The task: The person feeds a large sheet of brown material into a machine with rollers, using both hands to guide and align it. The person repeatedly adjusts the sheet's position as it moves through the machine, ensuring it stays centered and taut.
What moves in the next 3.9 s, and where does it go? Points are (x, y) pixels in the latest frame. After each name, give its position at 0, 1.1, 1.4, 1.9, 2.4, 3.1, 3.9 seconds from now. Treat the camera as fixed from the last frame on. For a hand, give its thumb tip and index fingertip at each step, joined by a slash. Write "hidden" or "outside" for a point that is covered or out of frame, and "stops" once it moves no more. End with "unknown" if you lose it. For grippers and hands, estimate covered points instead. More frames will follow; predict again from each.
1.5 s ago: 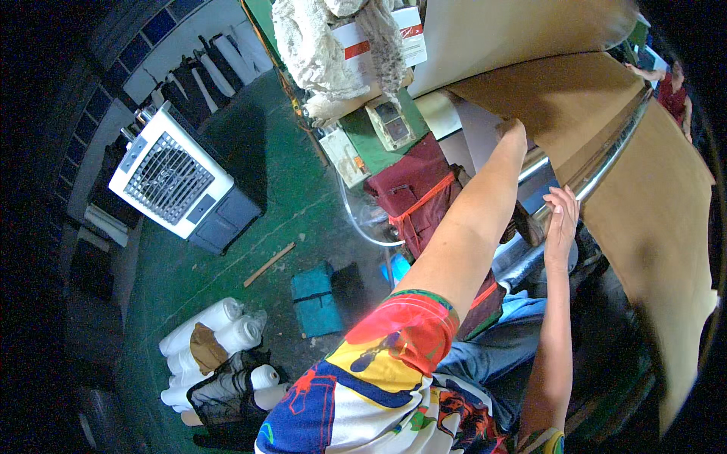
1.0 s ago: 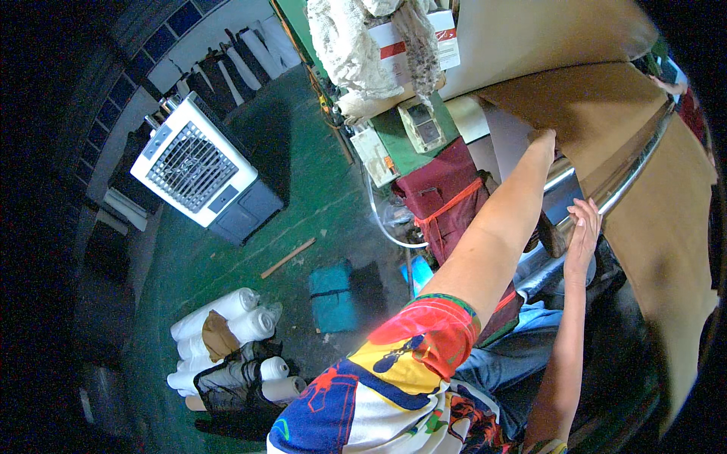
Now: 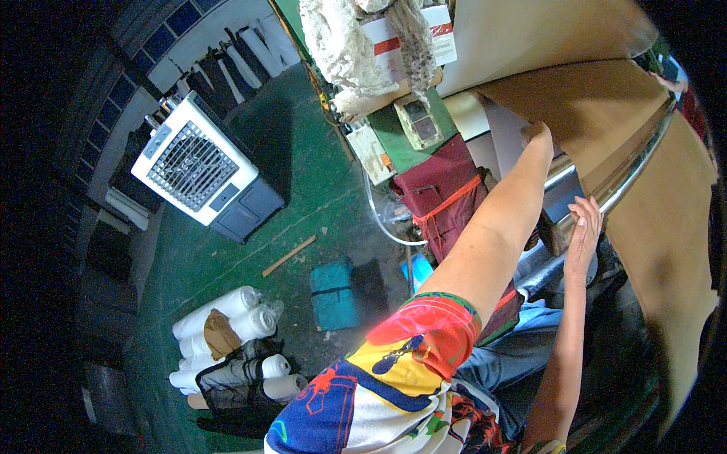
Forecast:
large brown sheet: (650, 187) (672, 248) (672, 248) (670, 251) (666, 291) stops
left hand: (547, 119)/(542, 125) (537, 116)/(541, 120) (529, 115)/(531, 117) (528, 111)/(530, 112) (646, 163)/(646, 164) (634, 264)/(651, 289) (611, 305)/(620, 303)
right hand: (583, 218)/(575, 207) (573, 218)/(565, 209) (570, 217)/(565, 209) (566, 226)/(567, 210) (504, 304)/(507, 294) (503, 320)/(509, 311) (503, 320)/(509, 313)

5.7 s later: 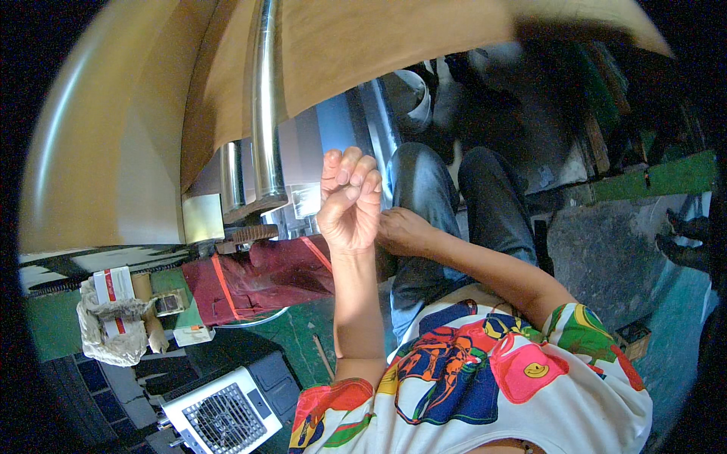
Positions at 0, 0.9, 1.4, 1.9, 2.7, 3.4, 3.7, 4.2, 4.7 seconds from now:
left hand: (355, 196)/(329, 156) (386, 175)/(368, 136) (370, 173)/(359, 134) (383, 174)/(364, 139) (399, 176)/(388, 151) (413, 184)/(400, 158) (423, 186)/(418, 174) (439, 182)/(433, 167) (402, 145)/(412, 139)
right hand: (379, 234)/(378, 228) (379, 235)/(378, 229) (378, 234)/(374, 227) (378, 235)/(375, 228) (440, 179)/(430, 176) (434, 184)/(427, 179) (436, 183)/(432, 180) (454, 180)/(454, 183) (476, 176)/(474, 186)

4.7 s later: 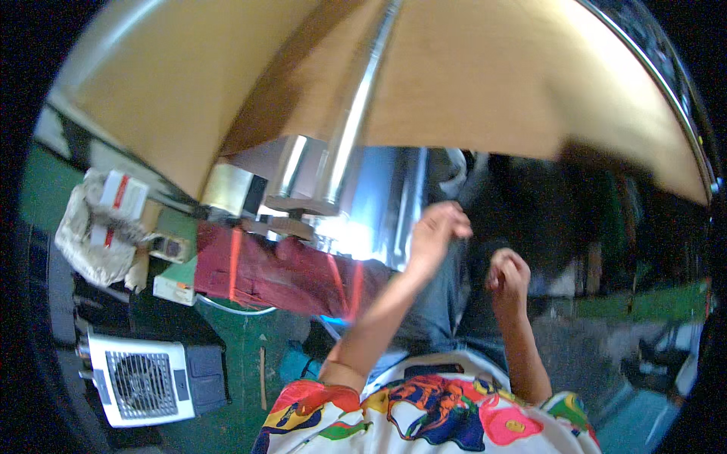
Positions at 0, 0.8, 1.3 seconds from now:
large brown sheet: (460, 77) (457, 71) (481, 74)
left hand: (451, 211)/(458, 209) (416, 133)/(430, 142) (404, 127)/(418, 136)
right hand: (499, 259)/(494, 266) (463, 281)/(459, 286) (483, 273)/(478, 279)

